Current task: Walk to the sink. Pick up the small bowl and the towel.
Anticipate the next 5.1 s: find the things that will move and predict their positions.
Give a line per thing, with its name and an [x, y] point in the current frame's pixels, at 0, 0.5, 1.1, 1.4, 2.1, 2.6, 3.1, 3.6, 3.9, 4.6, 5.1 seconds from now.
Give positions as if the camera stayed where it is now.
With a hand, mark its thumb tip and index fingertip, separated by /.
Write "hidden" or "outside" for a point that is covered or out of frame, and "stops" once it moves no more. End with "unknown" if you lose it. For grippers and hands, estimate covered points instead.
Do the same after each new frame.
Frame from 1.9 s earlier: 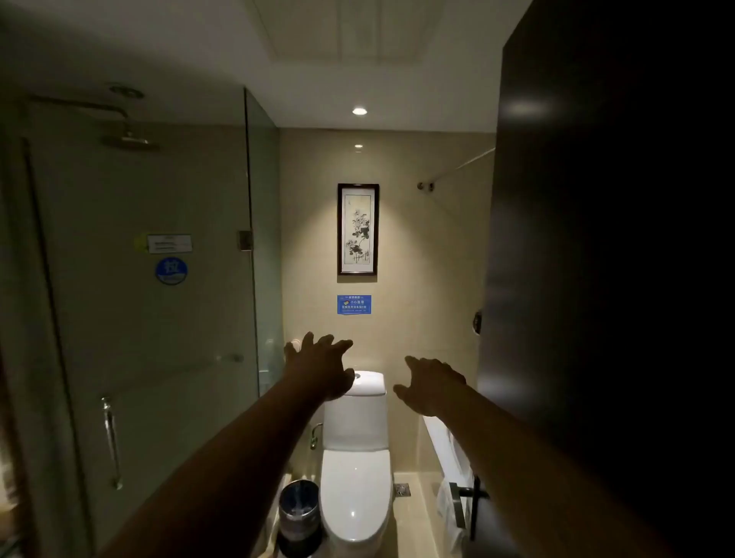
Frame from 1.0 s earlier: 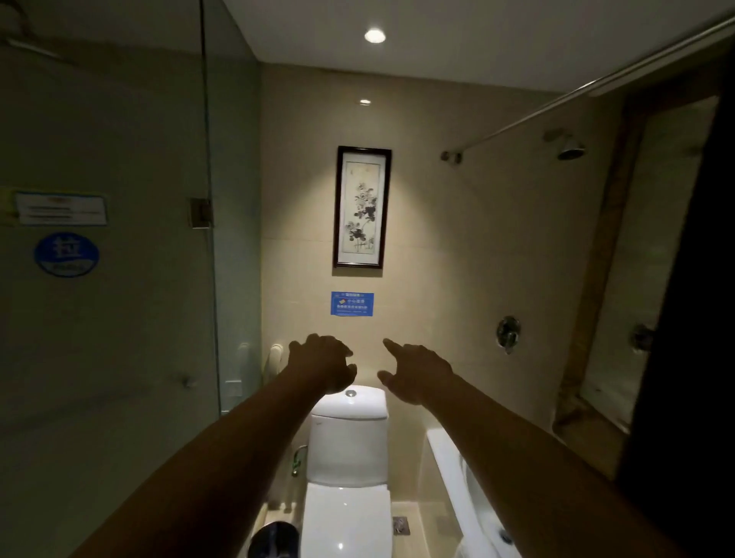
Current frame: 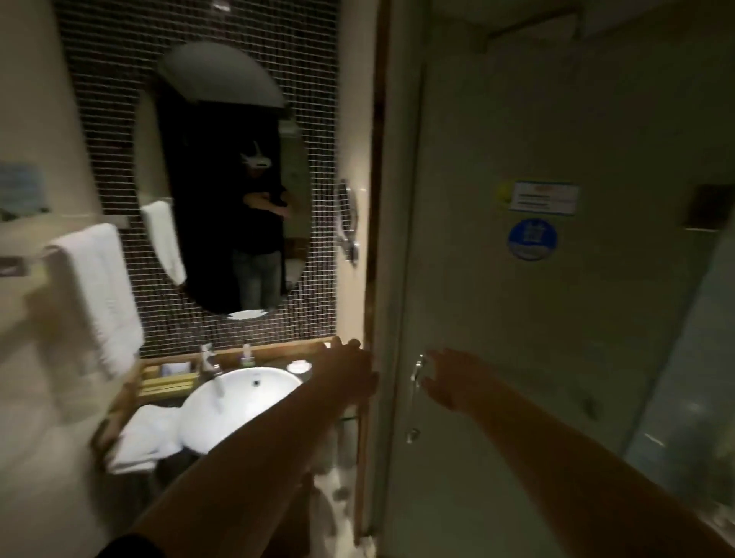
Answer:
small white shell-shaped bowl: [299, 367] [299, 367] [299, 367] [299, 367] [299, 367] [299, 367] [299, 367] [299, 375] [298, 368] [244, 374] [235, 368]
left hand: [381, 372]/[373, 359] [185, 362]/[180, 346] [250, 318]/[243, 306] [255, 316]/[248, 311] [245, 317]/[244, 312] [267, 331]/[267, 328] [288, 357]/[288, 352] [291, 364]/[292, 359] [284, 362]/[283, 357] [216, 392]/[218, 383] [215, 386]/[218, 375]
right hand: [418, 377]/[424, 352] [222, 365]/[233, 337] [269, 312]/[272, 294] [270, 301]/[273, 294] [261, 301]/[267, 295] [280, 335]/[284, 331] [300, 365]/[298, 355] [300, 374]/[299, 364] [297, 369]/[297, 354] [247, 377]/[238, 357] [244, 362]/[228, 352]

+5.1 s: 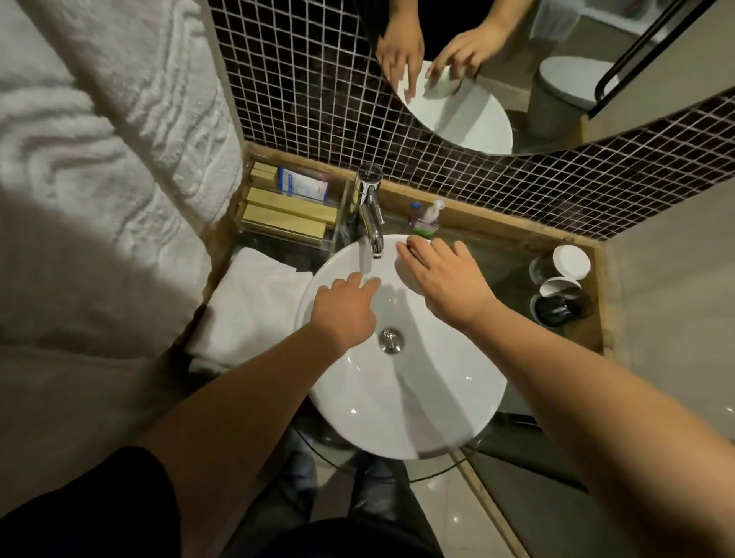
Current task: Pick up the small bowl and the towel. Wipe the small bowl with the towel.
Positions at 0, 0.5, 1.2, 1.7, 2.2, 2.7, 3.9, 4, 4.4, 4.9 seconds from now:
small white shell-shaped bowl: [409, 270] [419, 276] [345, 309] [346, 320] [351, 304] hidden [360, 276] [350, 285] [369, 271] [371, 285]
small white hand towel: [249, 311] [249, 311] [249, 311] [258, 313] [291, 277] [351, 279] [328, 321] [323, 324] [330, 297] [319, 300]
left hand: [367, 305]/[374, 273] [366, 303]/[367, 270] [281, 320]/[266, 288] [303, 312]/[281, 276] [291, 294]/[293, 254] [341, 318]/[369, 277] [350, 356]/[361, 340] [344, 375]/[347, 365] [336, 339]/[363, 295] [336, 348]/[354, 293]
right hand: [435, 284]/[411, 244] [419, 306]/[427, 244] [337, 334]/[353, 275] [338, 345]/[346, 300] [335, 330]/[360, 272] [355, 302]/[367, 260] [366, 275]/[353, 263] [369, 289]/[348, 272] [371, 276]/[365, 257] [373, 274]/[364, 263]

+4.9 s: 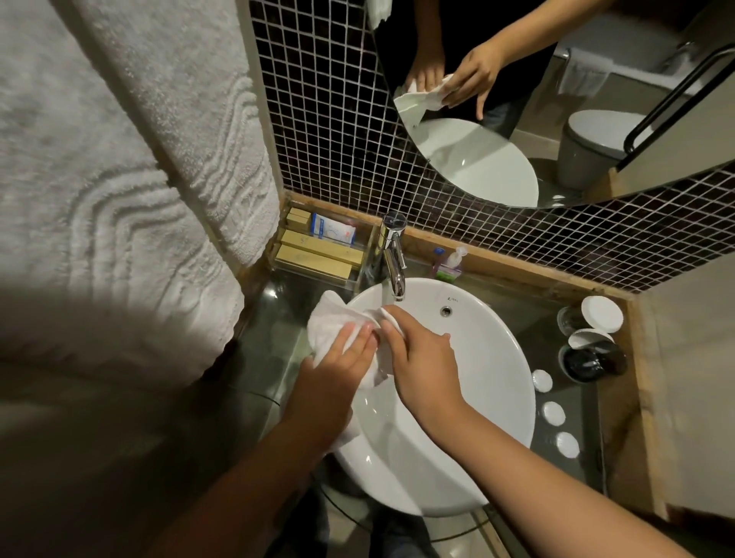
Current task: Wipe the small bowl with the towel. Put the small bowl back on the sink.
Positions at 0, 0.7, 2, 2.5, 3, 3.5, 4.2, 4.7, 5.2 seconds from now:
small white shell-shaped bowl: [389, 328] [392, 327] [412, 335] [411, 353] [399, 376] [382, 389] [394, 344] [411, 377] [416, 357]
small white hand towel: [339, 339] [367, 338] [368, 354] [364, 304] [355, 373] [348, 374] [293, 292] [301, 311] [284, 306]
left hand: [352, 388]/[372, 335] [385, 415]/[409, 387] [383, 394]/[405, 360] [352, 332]/[381, 269] [382, 352]/[405, 305] [362, 346]/[389, 312] [306, 292]/[306, 279] [318, 339]/[314, 305] [367, 308]/[350, 306]
right hand: [390, 318]/[382, 307] [399, 326]/[389, 311] [414, 328]/[406, 315] [428, 332]/[413, 319] [395, 348]/[392, 334] [373, 362]/[389, 308] [395, 313]/[400, 306] [411, 341]/[418, 340] [434, 325]/[443, 328]

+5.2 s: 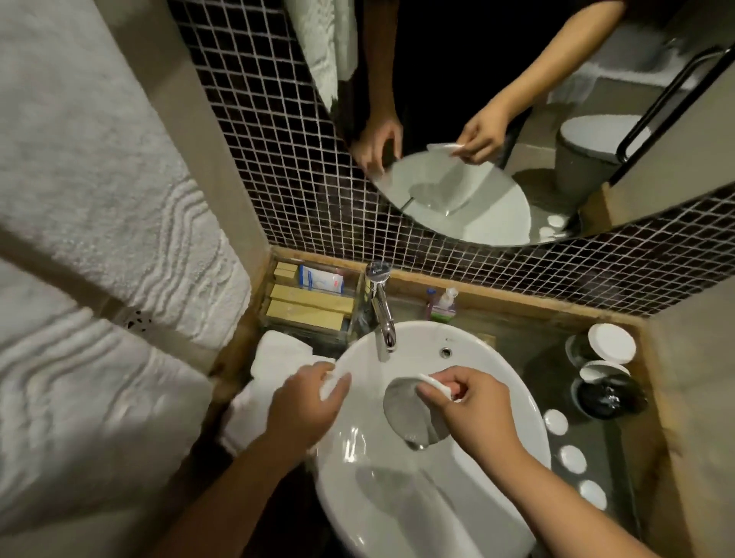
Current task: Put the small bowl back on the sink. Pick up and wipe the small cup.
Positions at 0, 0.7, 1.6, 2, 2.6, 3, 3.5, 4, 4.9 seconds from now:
small white shell-shaped bowl: [416, 408] [538, 345] [521, 354] [527, 354] stops
small white cap-like cup: [555, 421] hidden hidden hidden hidden hidden [553, 357] [528, 356] hidden
small white cap-like cup: [572, 459] [572, 459] [572, 459] [572, 459] [572, 459] [578, 463] [567, 422] [556, 380] [536, 349]
left hand: [350, 375]/[337, 369] [529, 322]/[522, 331] [513, 336]/[509, 338] [523, 353]/[514, 332] [568, 452]/[581, 421] [571, 452]/[569, 432] [564, 371]/[564, 351] [530, 361]/[533, 345] [515, 362]/[522, 342]
right hand: [421, 388]/[430, 392] [558, 341]/[559, 333] [547, 353]/[540, 354] [541, 369]/[550, 348] [566, 462]/[584, 430] [569, 497]/[580, 468] unknown

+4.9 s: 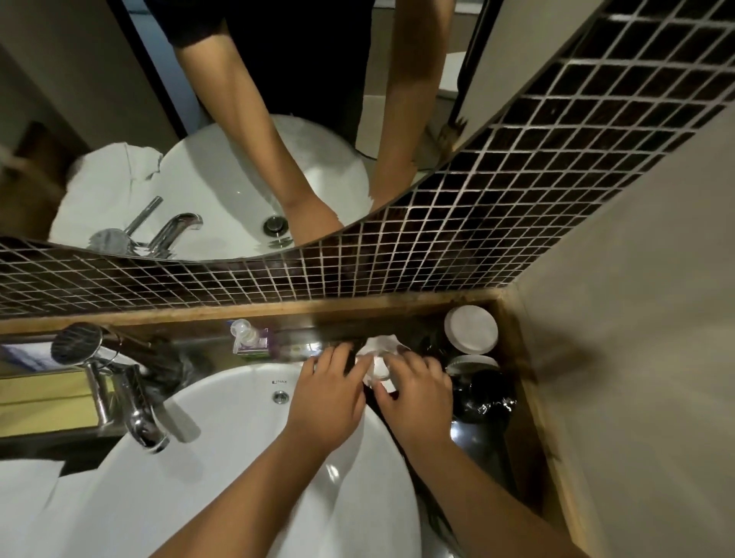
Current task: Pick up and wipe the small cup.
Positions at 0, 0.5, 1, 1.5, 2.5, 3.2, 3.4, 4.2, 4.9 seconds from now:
small white cap-like cup: hidden [483, 533] [477, 510] [382, 359] stops
left hand: [362, 388]/[368, 356] [423, 519]/[442, 483] [408, 489]/[432, 471] [348, 397]/[352, 371] [373, 380]/[372, 347] [376, 392]/[375, 348] [379, 389]/[374, 349] [376, 380]/[363, 344] [369, 374]/[356, 341]
right hand: [376, 383]/[385, 358] [454, 556]/[469, 508] [459, 535]/[458, 483] [392, 385]/[378, 344] [382, 375]/[391, 355] [378, 372]/[389, 342] [381, 374]/[391, 350] [379, 390]/[401, 342] [378, 382]/[399, 348]

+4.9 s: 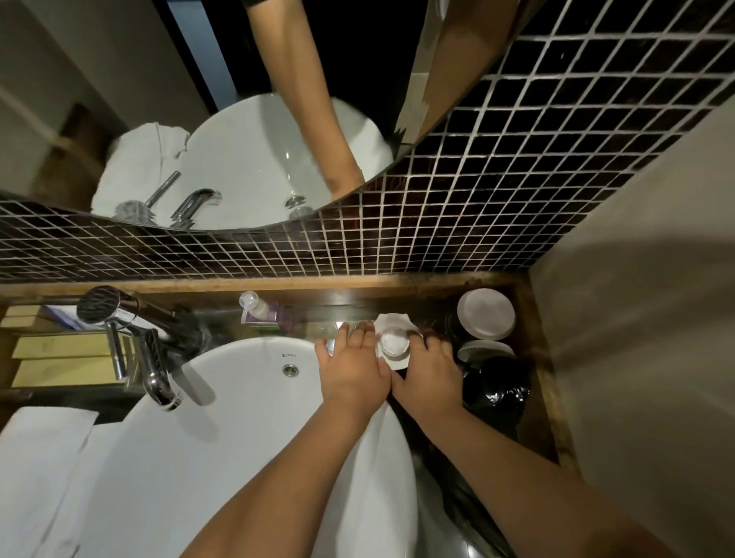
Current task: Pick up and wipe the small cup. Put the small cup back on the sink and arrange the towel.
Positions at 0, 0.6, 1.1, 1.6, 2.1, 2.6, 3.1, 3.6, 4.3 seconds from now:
small white hand towel: [52, 474] [52, 474] [52, 474] [52, 474] [52, 474] [52, 474] [38, 514] [14, 511] [4, 499]
left hand: [378, 354]/[367, 320] [377, 359]/[362, 327] [270, 372]/[274, 280] unknown
right hand: [387, 362]/[411, 330] [386, 367]/[419, 323] [362, 367]/[383, 286] unknown

